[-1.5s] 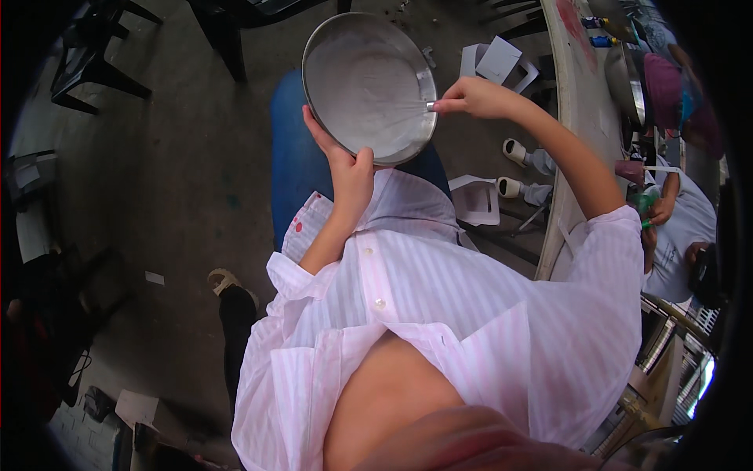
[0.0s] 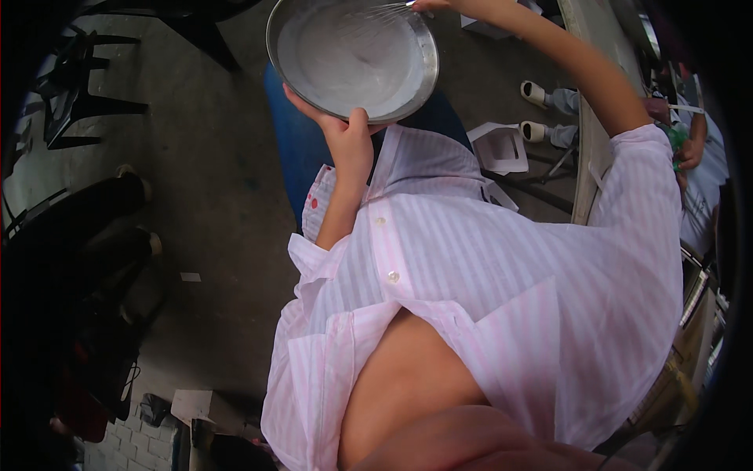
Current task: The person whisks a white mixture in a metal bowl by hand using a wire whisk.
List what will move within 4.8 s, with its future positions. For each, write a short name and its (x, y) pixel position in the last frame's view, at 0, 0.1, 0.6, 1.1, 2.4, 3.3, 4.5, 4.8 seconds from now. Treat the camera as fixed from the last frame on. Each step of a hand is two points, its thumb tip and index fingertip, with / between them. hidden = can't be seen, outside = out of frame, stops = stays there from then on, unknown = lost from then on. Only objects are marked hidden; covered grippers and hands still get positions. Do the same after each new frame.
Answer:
metal mixing bowl: (352, 49) (350, 50) (348, 51) (347, 50) (350, 64) stops
wire whisk: (388, 11) (381, 72) (403, 60) (397, 40) (403, 26) (388, 61) (386, 56) (390, 38)
left hand: (362, 113)/(290, 90) (361, 114)/(289, 91) (357, 112)/(284, 92) (351, 113)/(281, 91) (323, 128)/(293, 90) stops
right hand: (419, 16)/(441, 10) (414, 27)/(435, 20) (419, 17)/(439, 14) (412, 21)/(429, 17) outside/(453, 23) outside/(439, 1) outside outside

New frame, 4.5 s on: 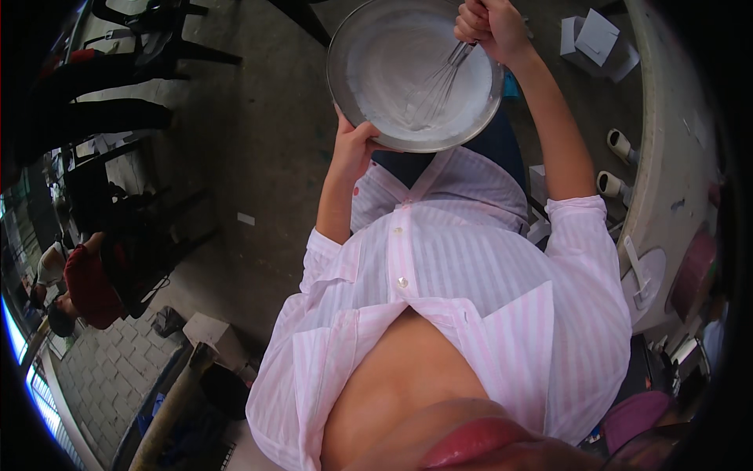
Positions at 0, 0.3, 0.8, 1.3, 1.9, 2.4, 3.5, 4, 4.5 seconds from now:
wire whisk: (448, 71) (456, 53) (446, 57) (448, 54) (427, 19) (445, 46) (448, 54) (463, 66) (408, 106)
left hand: (375, 127)/(360, 92) (376, 127)/(361, 91) (376, 127)/(359, 89) (376, 128)/(360, 91) (376, 128)/(360, 90) (377, 128)/(362, 90) (373, 124)/(359, 87) (378, 136)/(358, 93) (413, 145)/(420, 104)
right hand: outside/(496, 11) outside/(493, 6) outside/(494, 3) outside outside outside outside outside/(482, 23) (418, 153)/(426, 136)

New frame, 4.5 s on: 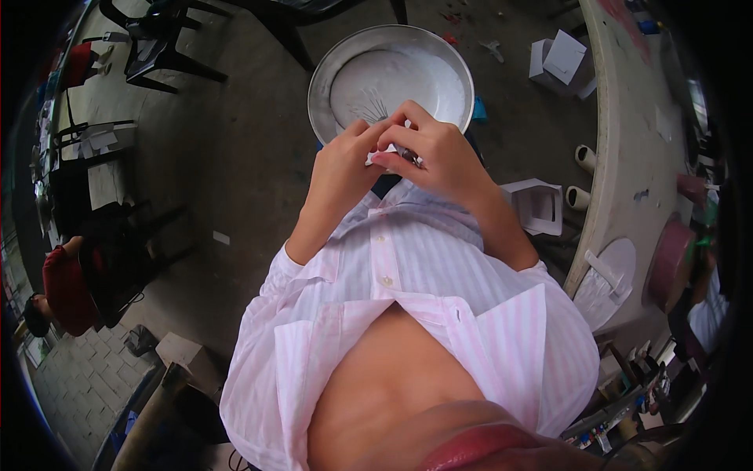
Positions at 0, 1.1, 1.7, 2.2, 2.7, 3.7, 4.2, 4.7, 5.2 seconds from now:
metal mixing bowl: (391, 92) (393, 112) (391, 112) (391, 108) (394, 106) (395, 107) stops
wire whisk: (379, 118) (341, 119) (346, 116) (352, 121) (356, 112) (361, 115) (374, 117) (360, 141) (363, 152)
left hand: (383, 154)/(389, 117) (334, 161)/(324, 135) (343, 151)/(341, 131) (351, 167)/(349, 149) (355, 153)/(349, 136) (359, 155)/(354, 136) (372, 151)/(369, 131) (362, 158)/(362, 137) (363, 166)/(365, 144)
right hand: (386, 156)/(393, 143) (452, 75)/(443, 67) (454, 78)/(445, 66) (457, 75)/(450, 63) (462, 76)/(454, 62) stops

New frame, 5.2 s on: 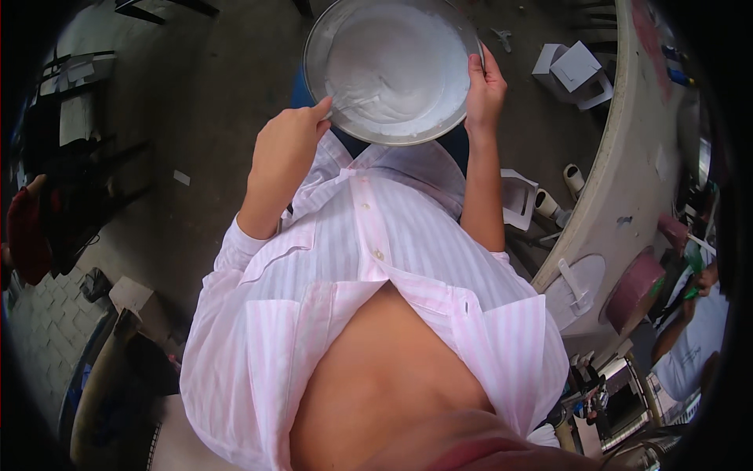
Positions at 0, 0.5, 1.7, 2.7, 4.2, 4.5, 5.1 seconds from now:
wire whisk: (346, 102) (354, 108) (355, 55) (385, 86) (351, 68) (352, 80) (338, 68)
left hand: (343, 117)/(350, 94) (331, 123)/(332, 99) (330, 72)/(341, 52) (361, 77)/(376, 66) (324, 62)/(336, 49) (328, 66)/(341, 56) (320, 68)/(335, 56)

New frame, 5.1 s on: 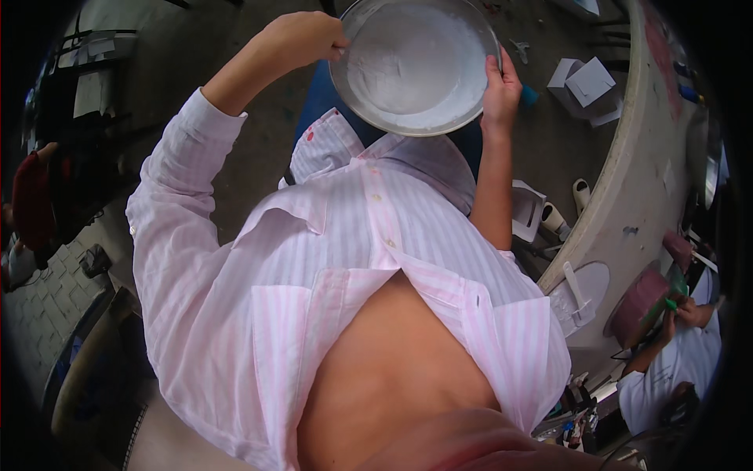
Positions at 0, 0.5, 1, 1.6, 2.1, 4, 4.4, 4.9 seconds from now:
wire whisk: (360, 59) (364, 69) (378, 88) (359, 71) (384, 103) (379, 92) (370, 86) (379, 97)
left hand: (342, 57)/(358, 48) (344, 59)/(346, 55) (352, 76)/(362, 68) (342, 69)/(349, 61) (359, 102)/(366, 89) (361, 95)/(366, 80) (345, 92)/(347, 79) (359, 101)/(364, 84)

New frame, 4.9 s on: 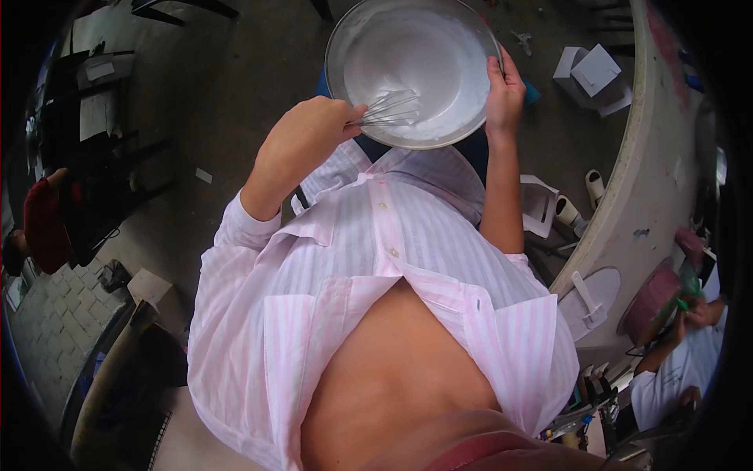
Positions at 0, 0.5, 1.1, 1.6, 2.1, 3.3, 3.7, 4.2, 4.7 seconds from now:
wire whisk: (379, 114) (355, 80) (370, 93) (353, 58) (376, 95) (376, 110) (365, 71) (360, 54) (366, 71)
left hand: (358, 121)/(362, 101) (335, 99)/(338, 80) (350, 105)/(356, 88) (334, 92)/(338, 76) (346, 96)/(356, 84) (344, 109)/(355, 98) (346, 92)/(354, 78) (349, 78)/(356, 65) (350, 91)/(354, 78)

